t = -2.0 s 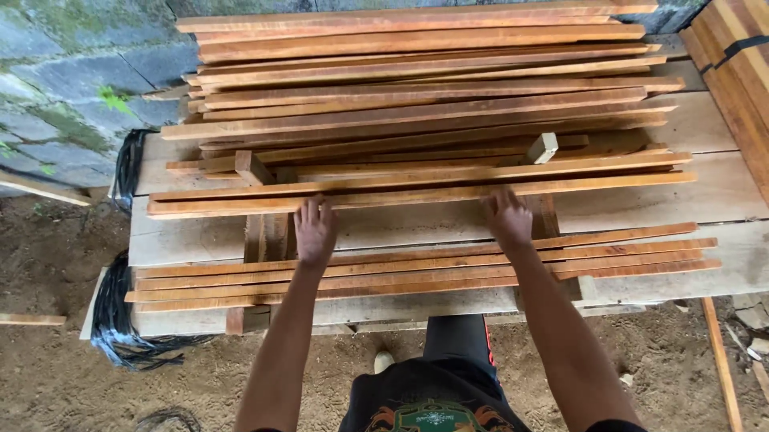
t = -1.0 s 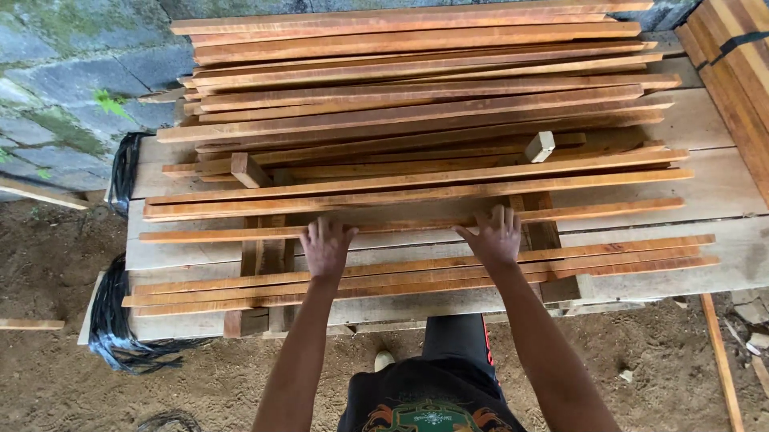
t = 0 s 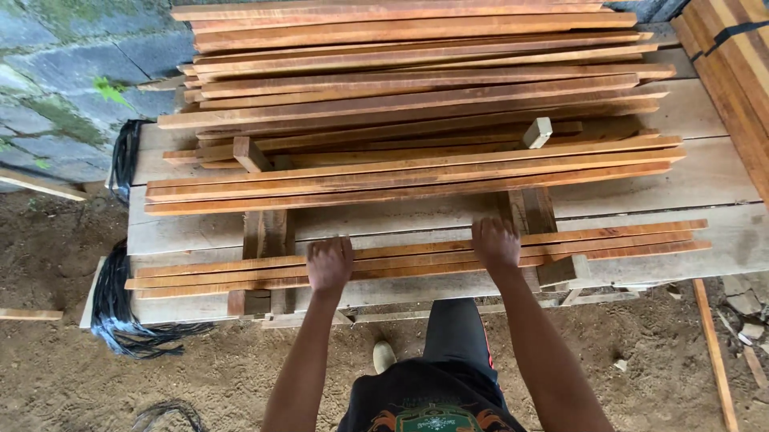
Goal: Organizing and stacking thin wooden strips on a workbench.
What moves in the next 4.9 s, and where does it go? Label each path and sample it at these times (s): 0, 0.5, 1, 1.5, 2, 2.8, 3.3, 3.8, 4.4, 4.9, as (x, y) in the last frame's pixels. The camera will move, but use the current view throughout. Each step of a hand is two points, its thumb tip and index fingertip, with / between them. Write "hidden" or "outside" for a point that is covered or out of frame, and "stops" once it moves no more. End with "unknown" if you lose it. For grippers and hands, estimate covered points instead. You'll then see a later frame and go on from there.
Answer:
thin wooden strip: (418, 248) (419, 224) (414, 215) (414, 182) (415, 194) (415, 194) (415, 194) (415, 194) (415, 194) hidden
thin wooden strip: (412, 260) (412, 260) (412, 260) (412, 260) (415, 269) (410, 238) (405, 208) (404, 196) (404, 196) hidden
thin wooden strip: (422, 271) (422, 271) (422, 271) (422, 271) (422, 271) (422, 271) (422, 271) (423, 261) (428, 232) (417, 210)
left hand: (347, 239)/(342, 250) (354, 234)/(342, 222) (327, 227)/(323, 219) (322, 194)/(317, 189) (350, 261)/(345, 261) (353, 249)/(338, 234) (346, 250)/(329, 217) (344, 268)/(334, 264) (343, 246)/(339, 234) (323, 223)/(319, 214)
right hand: (478, 220)/(483, 230) (470, 228)/(481, 214) (485, 214)/(484, 202) (489, 183)/(489, 179) (479, 239)/(489, 249) (463, 242)/(484, 224) (469, 241)/(486, 208) (475, 254)/(488, 253) (480, 236)/(482, 225) (482, 207)/(482, 201)

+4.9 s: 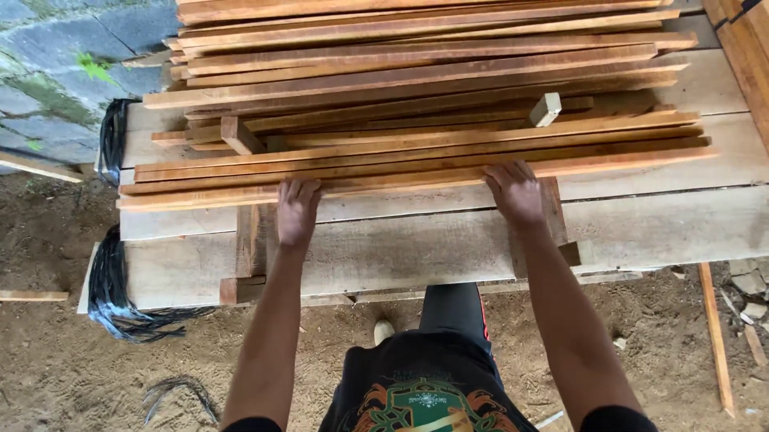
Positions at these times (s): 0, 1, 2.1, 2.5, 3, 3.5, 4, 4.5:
bundle of wooden strips: (416, 164) (408, 143) (415, 152) (411, 158) (412, 158) (414, 154) (412, 154) (412, 161)
left hand: (324, 193)/(319, 184) (345, 182)/(343, 139) (347, 163)/(351, 153) (344, 171)/(351, 154) (344, 162)/(353, 143) (343, 159)/(351, 137) (350, 162)/(342, 144) (347, 229)/(343, 210)
right hand: (484, 177)/(484, 171) (459, 173)/(450, 123) (467, 146)/(462, 137) (463, 155)/(458, 141) (455, 155)/(455, 138) (446, 152)/(453, 131) (451, 157)/(466, 133) (455, 218)/(458, 194)

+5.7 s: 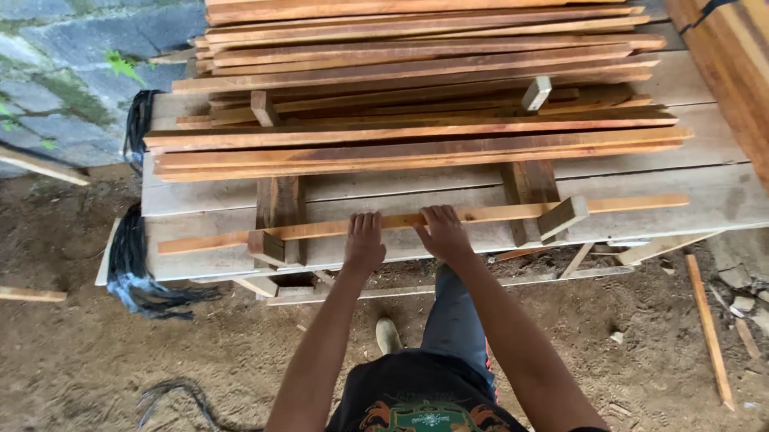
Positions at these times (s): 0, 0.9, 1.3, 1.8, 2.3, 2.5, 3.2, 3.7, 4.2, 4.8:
brown and orange wooden strip: hidden hidden (410, 131) (406, 120) (401, 170) (401, 177) (402, 202) (402, 195) (407, 214) (412, 205)
left hand: (380, 248)/(378, 216) (332, 232)/(327, 238) (324, 166)/(318, 150) (328, 136)/(322, 113) (333, 185)/(322, 165) (336, 189)/(323, 170) (329, 204)/(314, 209) (322, 216)/(311, 209) (317, 235)/(311, 212) (328, 227)/(324, 213)
right hand: (415, 227)/(420, 214) (485, 219)/(490, 223) (499, 155)/(504, 146) (498, 121)/(500, 106) (482, 175)/(482, 155) (476, 174)/(482, 161) (484, 193)/(494, 191) (477, 195)/(498, 182) (494, 217)/(501, 201) (498, 205)/(502, 193)

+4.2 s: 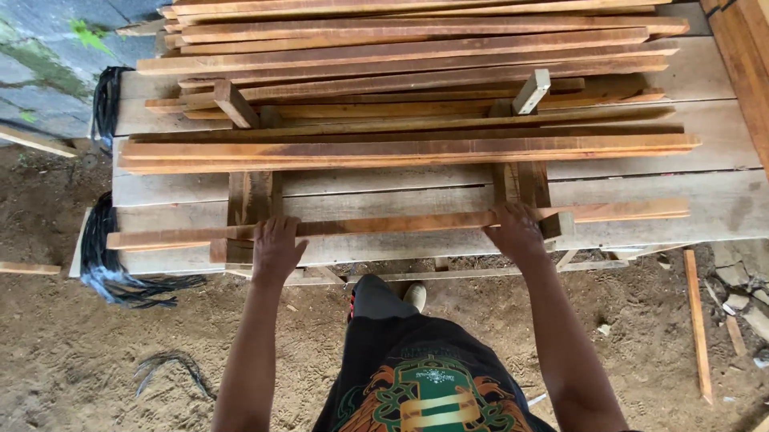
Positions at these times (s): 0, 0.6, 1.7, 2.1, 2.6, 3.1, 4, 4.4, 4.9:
brown and orange wooden strip: (396, 223) (400, 219) (405, 220) (409, 214) (402, 216) stops
golden wooden strip: hidden hidden hidden hidden hidden hidden (424, 178) (414, 195) (413, 207)
left hand: (304, 242)/(297, 220) (312, 241)/(308, 226) (349, 233)/(349, 216) (295, 227)/(296, 219) (344, 186)/(332, 200) (336, 192)/(331, 196) (322, 196)/(312, 174) (311, 197)/(304, 193) (303, 215)/(298, 208)
right hand: (486, 228)/(494, 211) (489, 220)/(494, 207) (460, 224)/(460, 218) (504, 212)/(504, 209) (468, 180)/(480, 188) (456, 184)/(465, 191) (484, 178)/(489, 166) (470, 195)/(473, 192) (485, 206)/(495, 197)

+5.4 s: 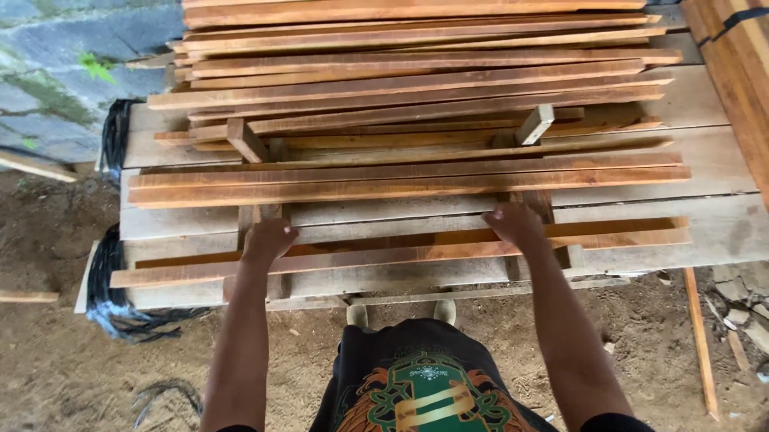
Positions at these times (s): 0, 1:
pale orange wooden strip: (410, 186) (401, 205)
left hand: (297, 230)/(291, 232) (315, 213)/(303, 203)
right hand: (480, 216)/(496, 221) (473, 207)/(480, 190)

